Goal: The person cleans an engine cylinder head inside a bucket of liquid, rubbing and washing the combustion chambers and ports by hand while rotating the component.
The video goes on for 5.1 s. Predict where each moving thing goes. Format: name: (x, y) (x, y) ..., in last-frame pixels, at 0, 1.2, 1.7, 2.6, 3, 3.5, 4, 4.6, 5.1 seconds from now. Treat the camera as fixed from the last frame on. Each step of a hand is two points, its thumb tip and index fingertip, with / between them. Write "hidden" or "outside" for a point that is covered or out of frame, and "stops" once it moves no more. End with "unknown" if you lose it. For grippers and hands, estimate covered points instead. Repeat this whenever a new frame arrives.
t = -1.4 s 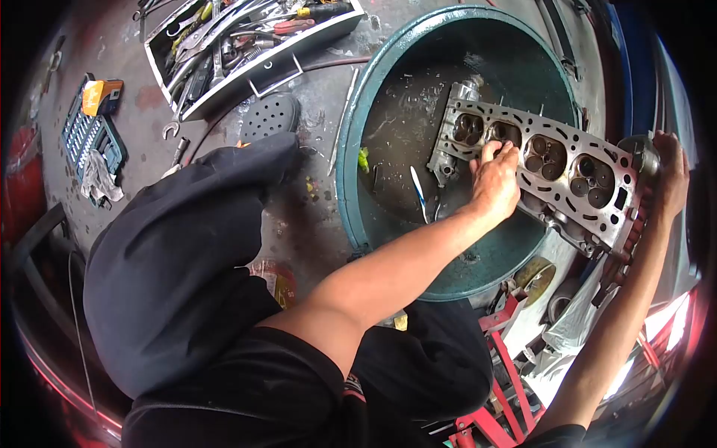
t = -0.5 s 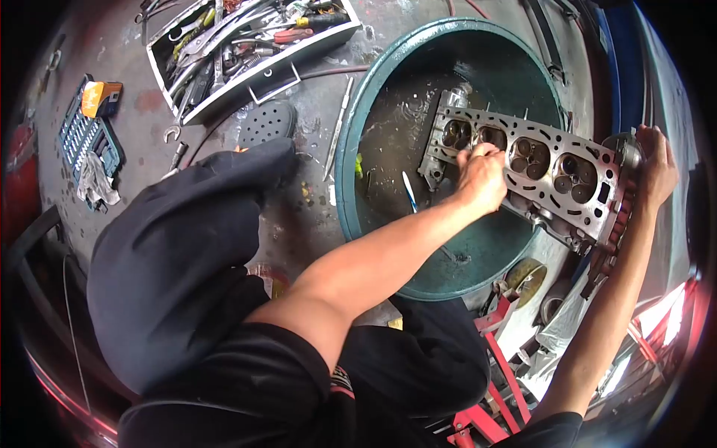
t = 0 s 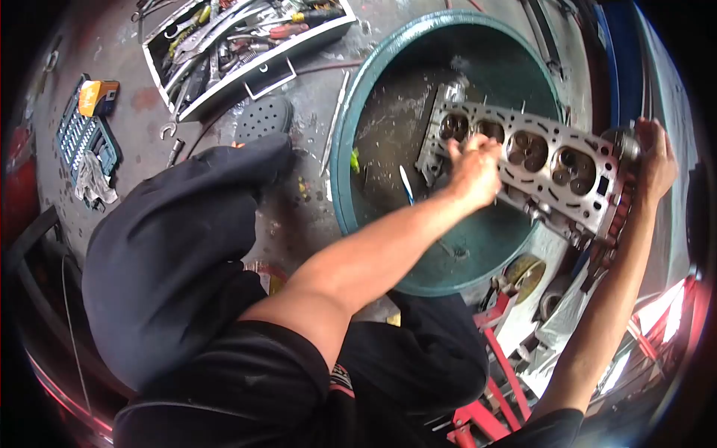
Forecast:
left hand: (486, 172)/(494, 152) (475, 163)/(485, 142) (485, 160)/(489, 145) (483, 169)/(485, 156) (474, 169)/(479, 148) (438, 73)/(438, 67) (469, 146)/(474, 131) (473, 170)/(484, 145) (467, 173)/(484, 147)

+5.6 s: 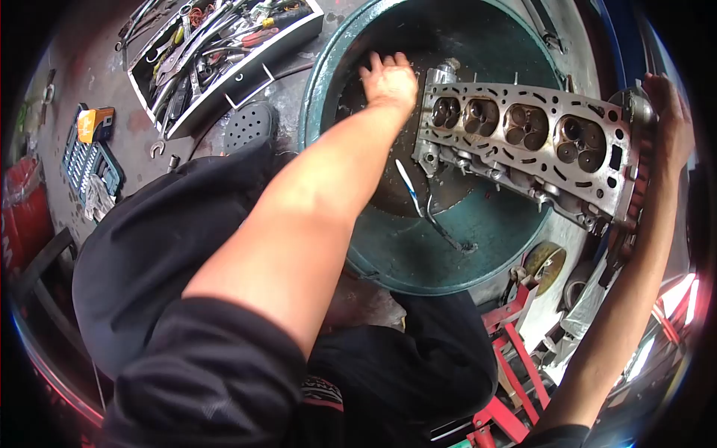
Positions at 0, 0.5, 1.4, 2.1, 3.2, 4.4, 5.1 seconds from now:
left hand: (402, 80)/(398, 71) (471, 157)/(476, 128) (462, 153)/(471, 122) (462, 143)/(469, 113) (429, 109)/(418, 93) (483, 133)/(484, 106) (481, 131)/(481, 108)

